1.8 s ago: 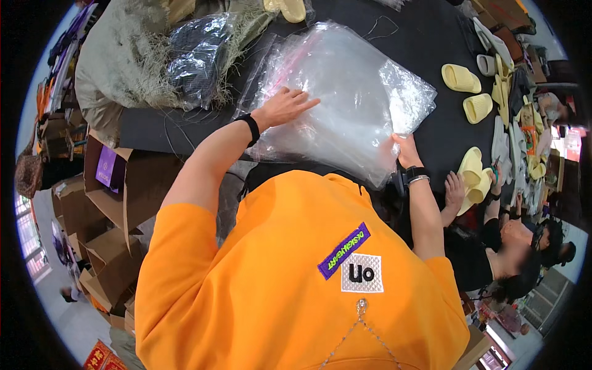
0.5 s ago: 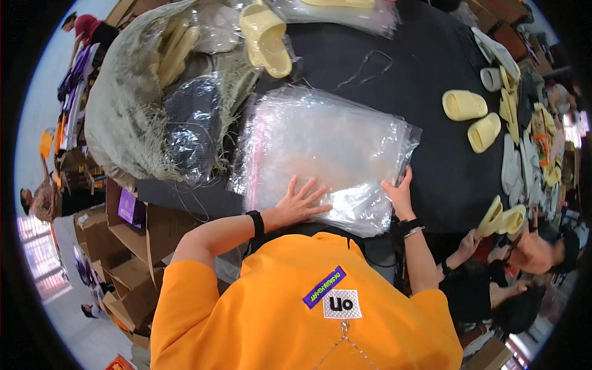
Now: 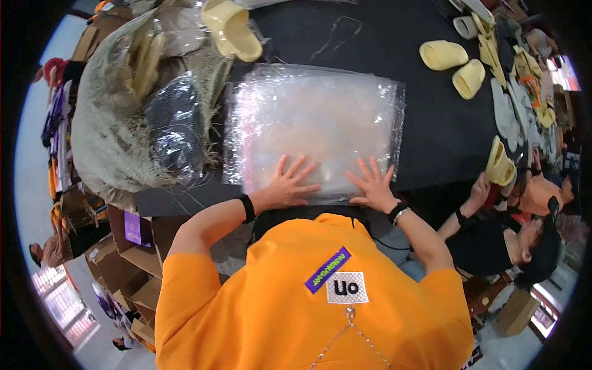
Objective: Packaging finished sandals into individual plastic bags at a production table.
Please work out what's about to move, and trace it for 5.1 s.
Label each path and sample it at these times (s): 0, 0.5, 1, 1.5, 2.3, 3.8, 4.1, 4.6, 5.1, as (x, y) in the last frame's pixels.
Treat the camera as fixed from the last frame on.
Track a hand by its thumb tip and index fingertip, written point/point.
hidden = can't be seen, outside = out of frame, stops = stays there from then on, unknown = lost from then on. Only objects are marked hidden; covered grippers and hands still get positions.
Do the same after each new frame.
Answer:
pair of yellow sandals: (233, 31) (233, 31) (235, 23) (211, 16) (300, 125) (282, 127) (296, 128) (287, 130) (204, 133)
clear plastic sandal bag: (236, 35) (236, 35) (238, 26) (213, 23) (296, 133) (295, 143) (299, 140) (310, 138) (324, 128)
left hand: (303, 206)/(321, 188) (283, 192)/(301, 177) (257, 44)/(227, 46) (181, 47)/(191, 40) (226, 161)/(228, 156) (280, 135)/(282, 121) (299, 133)/(306, 119) (286, 136)/(294, 123) (191, 128)/(190, 118)
right hand: (354, 201)/(350, 174) (367, 188)/(351, 175) (362, 181)/(363, 163) (330, 144)/(325, 129) (368, 129)/(370, 119) (365, 151)/(366, 152) (368, 145)/(366, 148) (387, 155)/(384, 158) (401, 156)/(398, 156)

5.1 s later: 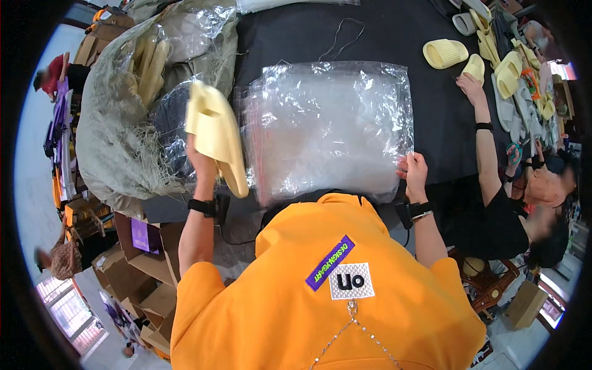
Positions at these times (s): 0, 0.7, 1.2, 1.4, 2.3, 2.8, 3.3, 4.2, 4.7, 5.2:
pair of yellow sandals: (216, 137) (290, 134) (337, 110) (339, 115) (260, 137) (299, 151) (315, 135) (465, 73) stops
clear plastic sandal bag: (335, 129) (324, 133) (320, 135) (325, 133) (331, 137) (331, 134) (331, 134) hidden hidden hidden
left hand: (203, 132)/(202, 122) (291, 132)/(288, 122) (335, 116)/(341, 105) (338, 118)/(347, 108) (254, 142)/(253, 133) (295, 158)/(302, 148) (313, 149)/(322, 137) (313, 174)/(315, 149) (258, 126)/(241, 121) (264, 125)/(237, 125)
right hand: (410, 154)/(406, 154) (375, 166)/(375, 171) (368, 169)/(369, 170) (372, 175)/(372, 177) (391, 182)/(384, 174) (373, 190)/(381, 173) (358, 160)/(367, 126) (395, 146)/(411, 132) (385, 156)/(408, 134) (385, 143)/(384, 142)

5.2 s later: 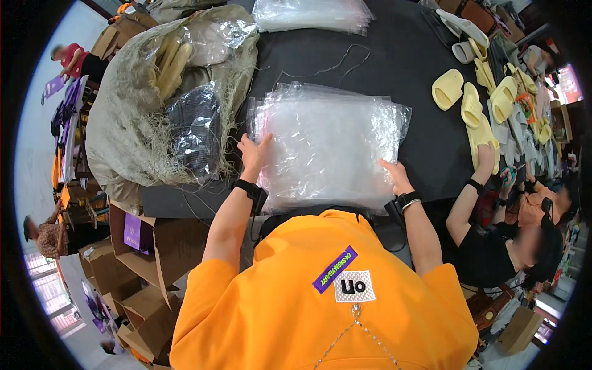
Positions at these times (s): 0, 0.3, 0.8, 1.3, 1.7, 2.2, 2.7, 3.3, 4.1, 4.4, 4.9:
stack of clear plastic bags: (328, 150) (330, 150) (298, 148) (330, 152) (317, 155) (320, 154) (343, 152) (343, 149) (317, 148) (296, 154) (296, 155)
left hand: (269, 136)/(244, 134) (269, 150)/(254, 142) (238, 165)/(236, 157) (275, 144)/(257, 137) (267, 158)/(241, 139) (264, 155)/(245, 138) (292, 134)/(272, 132) (297, 131)/(279, 132) (269, 153)/(259, 135) (248, 156)/(228, 137) (288, 110)/(284, 90)
right hand: (381, 161)/(381, 161) (377, 166)/(375, 157) (355, 150)/(351, 143) (380, 171)/(401, 158) (363, 180)/(385, 155) (372, 174)/(393, 150) (391, 166)/(401, 160) (392, 169)/(401, 162) (374, 161)/(379, 148) (359, 161)/(387, 142) (367, 204)/(386, 196)

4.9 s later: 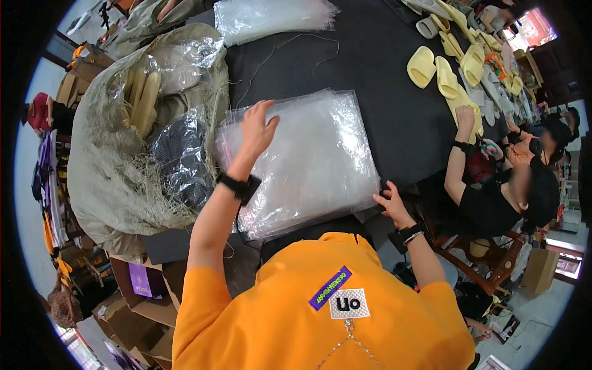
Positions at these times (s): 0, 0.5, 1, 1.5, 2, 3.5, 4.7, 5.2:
pair of light gray sandals: (180, 68) (180, 68) (180, 68) (180, 68) (180, 68) (196, 39) (328, 52) (268, 139)
clear plastic sandal bag: (186, 64) (186, 64) (186, 64) (186, 64) (186, 64) (198, 33) (338, 57) (252, 135)
left hand: (280, 121)/(270, 101) (289, 123)/(279, 112) (299, 228)/(318, 196) (294, 226)/(305, 204) (211, 193)/(205, 161) (175, 55)/(165, 41) (323, 74)/(339, 67) (191, 154)/(189, 151)
right hand: (375, 195)/(388, 182) (376, 193)/(380, 178) (343, 211)/(333, 182) (343, 208)/(335, 182) (399, 155)/(392, 123) (303, 115)/(295, 103) (339, 93)/(327, 85) (339, 131)/(324, 108)

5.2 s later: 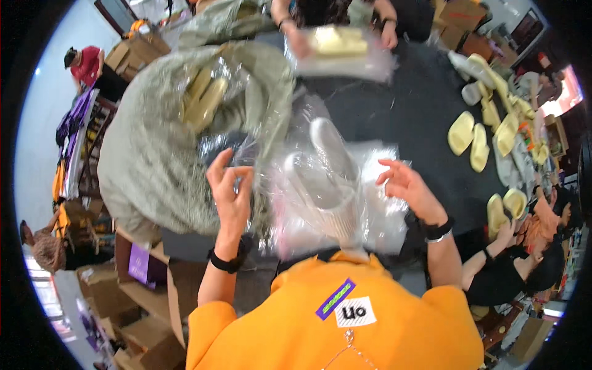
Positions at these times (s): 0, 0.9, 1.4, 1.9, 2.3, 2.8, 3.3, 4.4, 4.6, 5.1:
pair of light gray sandals: (324, 180) (318, 204) (343, 186) (343, 186) (338, 181) (324, 191) (314, 201) (201, 175) (325, 134) (288, 146)
clear plastic sandal bag: (316, 176) (313, 204) (333, 196) (329, 199) (329, 192) (333, 197) (332, 195) (328, 187) (334, 193) (331, 197)
left hand: (249, 176)/(249, 172) (261, 208)/(263, 201) (284, 204)/(302, 201) (297, 209)/(305, 192) (336, 194)/(345, 177) (318, 198)/(324, 193) (309, 215)/(311, 206) (193, 188)/(196, 179) (300, 175)/(291, 152) (285, 153)/(288, 144)
right hand: (388, 188)/(379, 164) (363, 211)/(360, 207) (396, 210)/(397, 204) (396, 211)/(394, 208) (383, 210)/(382, 204) (392, 208)/(392, 202) (401, 167)/(399, 167) (398, 220)/(397, 213) (398, 221)/(396, 213) (396, 235)/(392, 225)

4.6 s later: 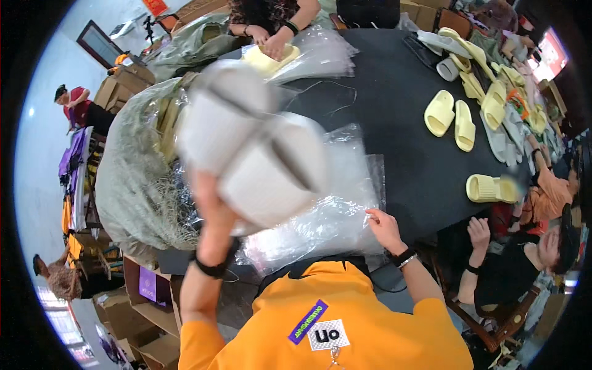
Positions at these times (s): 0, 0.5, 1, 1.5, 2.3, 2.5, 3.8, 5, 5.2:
pair of light gray sandals: (250, 148) (246, 161) (329, 188) (319, 184) (318, 190) (314, 191) (454, 152) stops
left hand: (234, 190)/(219, 171) (244, 169)/(245, 160) (323, 194)/(327, 187) (311, 189)/(315, 181) (311, 223)/(307, 201) (303, 227)/(297, 204) (295, 256)/(294, 233) (295, 259)/(289, 231) (287, 262)/(283, 236)
right hand: (370, 219)/(368, 211) (373, 234)/(368, 224) (357, 232)/(353, 226) (356, 232)/(353, 224) (348, 194)/(343, 169) (331, 195)/(331, 168) (347, 245)/(346, 219) (342, 248)/(339, 224) (338, 255)/(335, 228)

